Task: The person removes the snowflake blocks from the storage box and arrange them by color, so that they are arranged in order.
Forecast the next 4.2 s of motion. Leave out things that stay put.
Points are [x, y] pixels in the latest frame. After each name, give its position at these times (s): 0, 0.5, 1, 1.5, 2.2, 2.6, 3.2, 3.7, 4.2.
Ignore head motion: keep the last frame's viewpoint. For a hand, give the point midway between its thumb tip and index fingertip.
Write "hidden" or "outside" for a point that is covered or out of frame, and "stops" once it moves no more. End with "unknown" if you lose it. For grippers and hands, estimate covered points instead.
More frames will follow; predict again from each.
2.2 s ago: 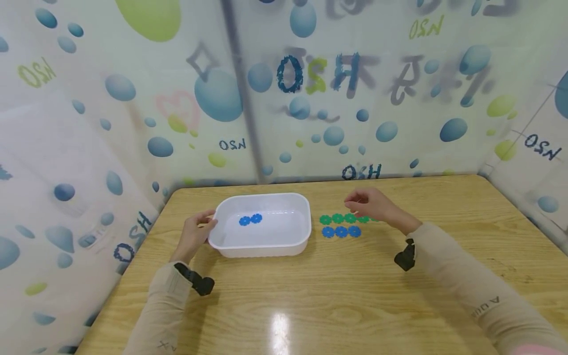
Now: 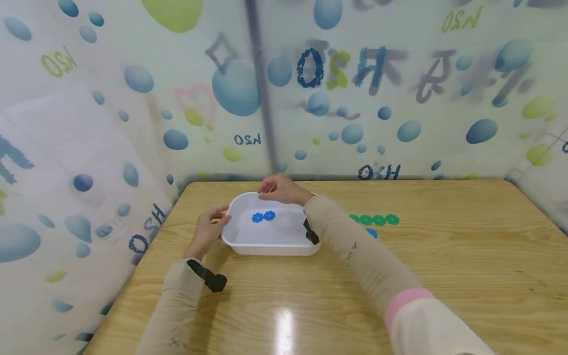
blue snowflake block: [269, 216] [269, 216] [269, 216] [269, 219] [268, 226] [269, 226] [270, 218] [275, 196] [301, 193]
right hand: [254, 195] [255, 200] [258, 213] [261, 218] [262, 226] [263, 227] [265, 216] [269, 194] [295, 190]

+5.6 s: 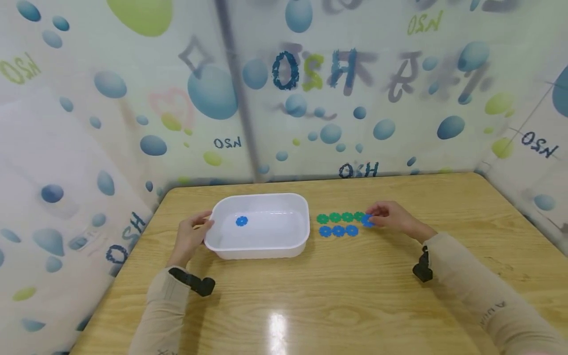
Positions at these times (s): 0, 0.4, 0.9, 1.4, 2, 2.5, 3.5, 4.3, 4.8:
right hand: [364, 218] [364, 222] [362, 225] [361, 225] [363, 219] [353, 201] [278, 190] [242, 191] [236, 197]

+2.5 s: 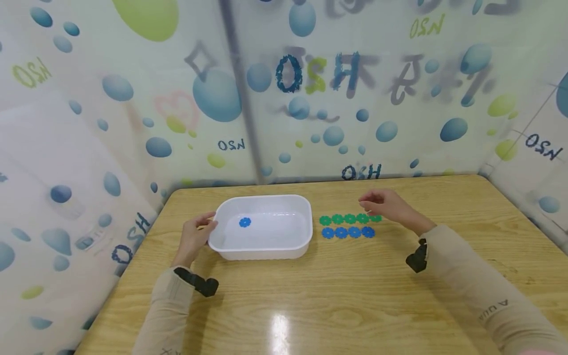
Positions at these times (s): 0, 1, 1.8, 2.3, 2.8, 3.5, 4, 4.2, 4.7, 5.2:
right hand: [356, 203] [282, 191] [245, 192] [240, 198] [237, 205] [238, 221] [235, 224] [237, 225] [238, 228] [238, 231]

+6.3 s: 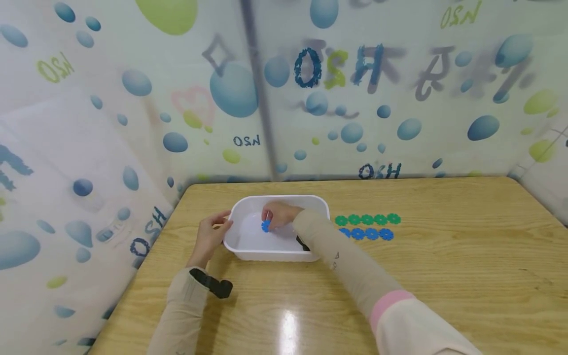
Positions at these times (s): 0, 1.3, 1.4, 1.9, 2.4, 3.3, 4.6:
blue snowflake block: [266, 226] [274, 201] [280, 201] [333, 200] [374, 209] [405, 231] [402, 232]
right hand: [260, 226] [268, 199] [274, 197] [327, 196] [369, 205] [399, 226] [398, 227]

